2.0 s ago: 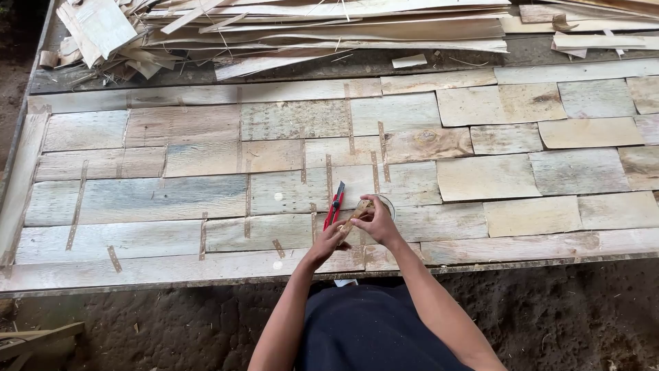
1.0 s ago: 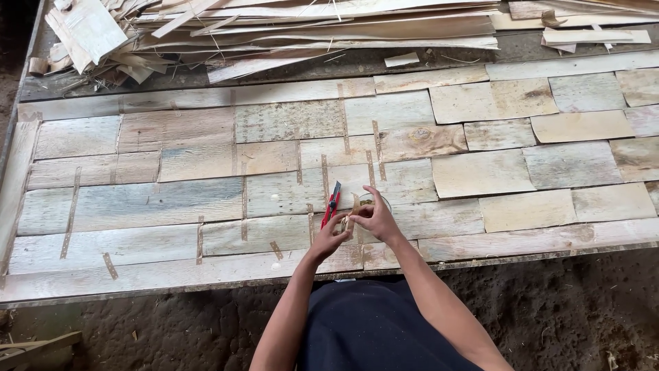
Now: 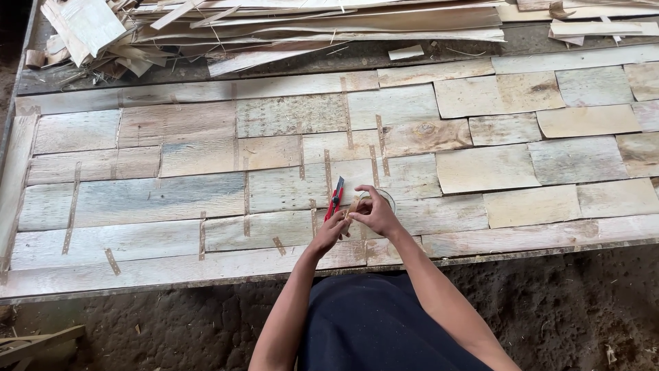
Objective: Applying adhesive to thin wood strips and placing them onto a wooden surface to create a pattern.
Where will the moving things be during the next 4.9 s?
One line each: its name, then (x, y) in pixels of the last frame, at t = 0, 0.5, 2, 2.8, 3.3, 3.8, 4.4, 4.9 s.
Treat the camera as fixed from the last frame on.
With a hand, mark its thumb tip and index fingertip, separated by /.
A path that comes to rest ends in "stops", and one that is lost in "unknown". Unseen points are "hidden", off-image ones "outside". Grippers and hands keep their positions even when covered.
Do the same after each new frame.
roll of brown paper tape: (341, 220) (337, 215) (344, 209) (299, 220) stops
strip of perforated brown tape: (356, 203) (354, 198) (349, 184) (386, 188) (370, 198) (362, 205) stops
left hand: (350, 217)/(352, 211) (344, 210)/(348, 205) (339, 203)/(352, 199) (310, 226)/(295, 207) (349, 226)/(351, 217) (384, 230)/(385, 205) (386, 230)/(381, 204) (391, 230)/(386, 203)
right hand: (349, 217)/(354, 189) (345, 211)/(352, 187) (349, 199)/(365, 185) (375, 191)/(390, 182) (382, 204)/(381, 201) (382, 207)/(383, 209) (388, 211)/(388, 217) (387, 209)/(387, 214)

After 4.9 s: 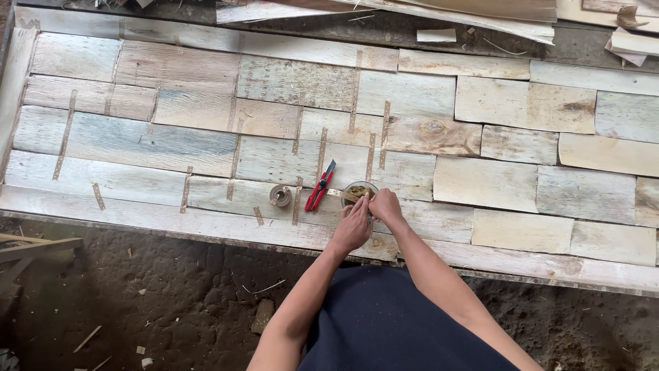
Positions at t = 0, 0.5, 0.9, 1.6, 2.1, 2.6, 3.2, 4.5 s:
strip of perforated brown tape: (347, 195) (345, 191) (353, 196) (369, 204) (375, 206) (408, 193) (407, 194) (414, 152)
left hand: (367, 225)/(369, 197) (370, 221)/(365, 188) (367, 222)/(363, 190) (356, 228)/(362, 191) (361, 228)/(365, 193) (360, 200)/(365, 185) (400, 197)/(404, 183) (400, 165)/(391, 149)
right hand: (370, 203)/(369, 207) (372, 202)/(367, 210) (372, 206)/(368, 209) (381, 207)/(378, 208) (387, 208)/(385, 209) (417, 191)/(413, 197) (415, 180)/(418, 194) (422, 153)/(420, 151)

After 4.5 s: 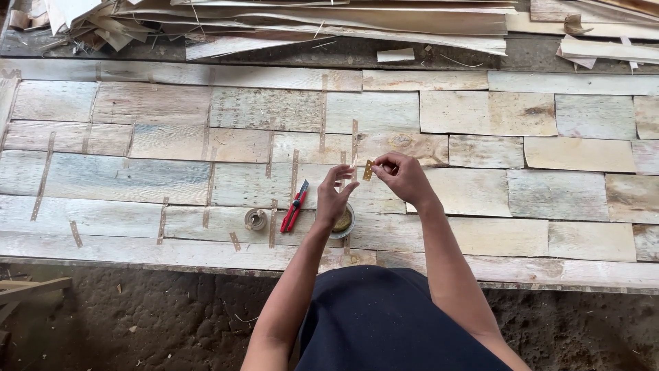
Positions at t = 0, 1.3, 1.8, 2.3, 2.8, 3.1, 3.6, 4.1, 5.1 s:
strip of perforated brown tape: (368, 170) (367, 147) (362, 107) (360, 91) (361, 95) stops
left hand: (360, 183)/(349, 168) (361, 175)/(351, 170) (357, 134)/(350, 131) (356, 108)/(348, 108) (360, 111)/(350, 109) (359, 108)/(350, 106) (361, 108)/(352, 105) (362, 110)/(352, 108) (356, 110)/(354, 109)
right hand: (375, 170)/(374, 168) (375, 124)/(373, 124) (366, 84)/(366, 85) (364, 76)/(364, 77) (363, 76)/(362, 77) (362, 78)/(362, 78) (362, 77)/(363, 76) (362, 78)/(363, 76) (369, 99)/(369, 105)

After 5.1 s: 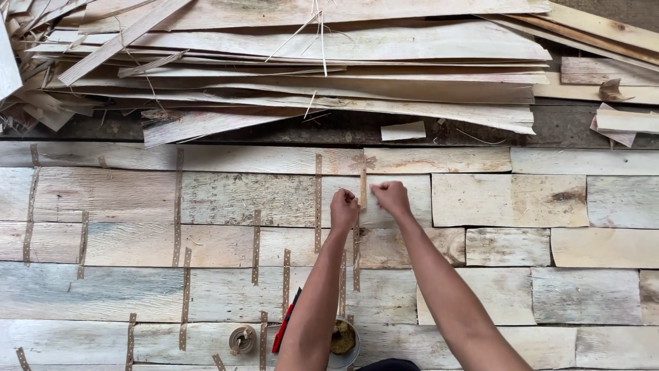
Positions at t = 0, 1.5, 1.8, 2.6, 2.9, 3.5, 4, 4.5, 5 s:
left hand: (357, 200)/(354, 199) (347, 188)/(350, 178) (349, 178)/(351, 175) (346, 177)/(355, 168) (347, 179)/(360, 165) (350, 187)/(361, 175) (349, 193)/(361, 178) stops
right hand: (371, 190)/(372, 195) (365, 208)/(365, 209) stops

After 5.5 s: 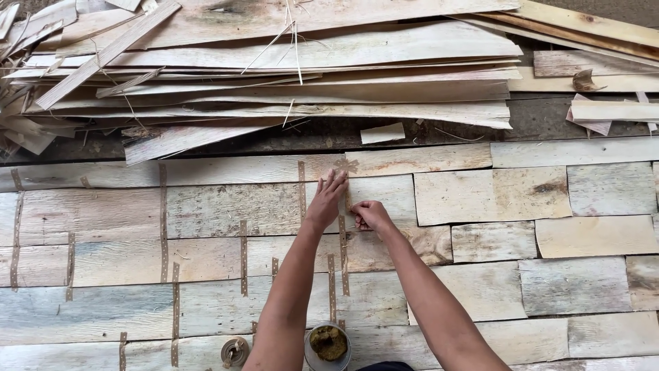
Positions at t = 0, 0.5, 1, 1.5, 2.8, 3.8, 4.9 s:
left hand: (331, 204)/(348, 183) (330, 203)/(349, 188) (334, 221)/(351, 205) (339, 225)/(350, 206) (346, 237)/(355, 213) (342, 241)/(353, 208) (365, 339)/(370, 306)
right hand: (353, 209)/(351, 209) (353, 207)/(352, 212) (355, 209)/(352, 213) (355, 209)/(350, 216) (338, 182)/(343, 162) (342, 185)/(343, 164) (370, 297)/(364, 276)

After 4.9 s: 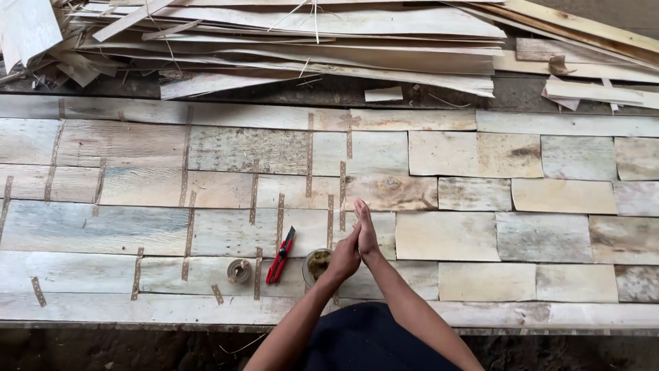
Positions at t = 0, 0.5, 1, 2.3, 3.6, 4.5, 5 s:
left hand: (357, 245)/(363, 217) (350, 300)/(354, 271) (254, 277)/(244, 263) (281, 274)/(273, 263) (402, 262)/(401, 237) (402, 265)/(404, 242) (403, 266)/(405, 244)
right hand: (364, 206)/(359, 199) (363, 235)/(348, 237) (331, 267)/(339, 261) (350, 281)/(352, 283) (481, 262)/(494, 238) (480, 269)/(490, 230) (480, 267)/(488, 230)

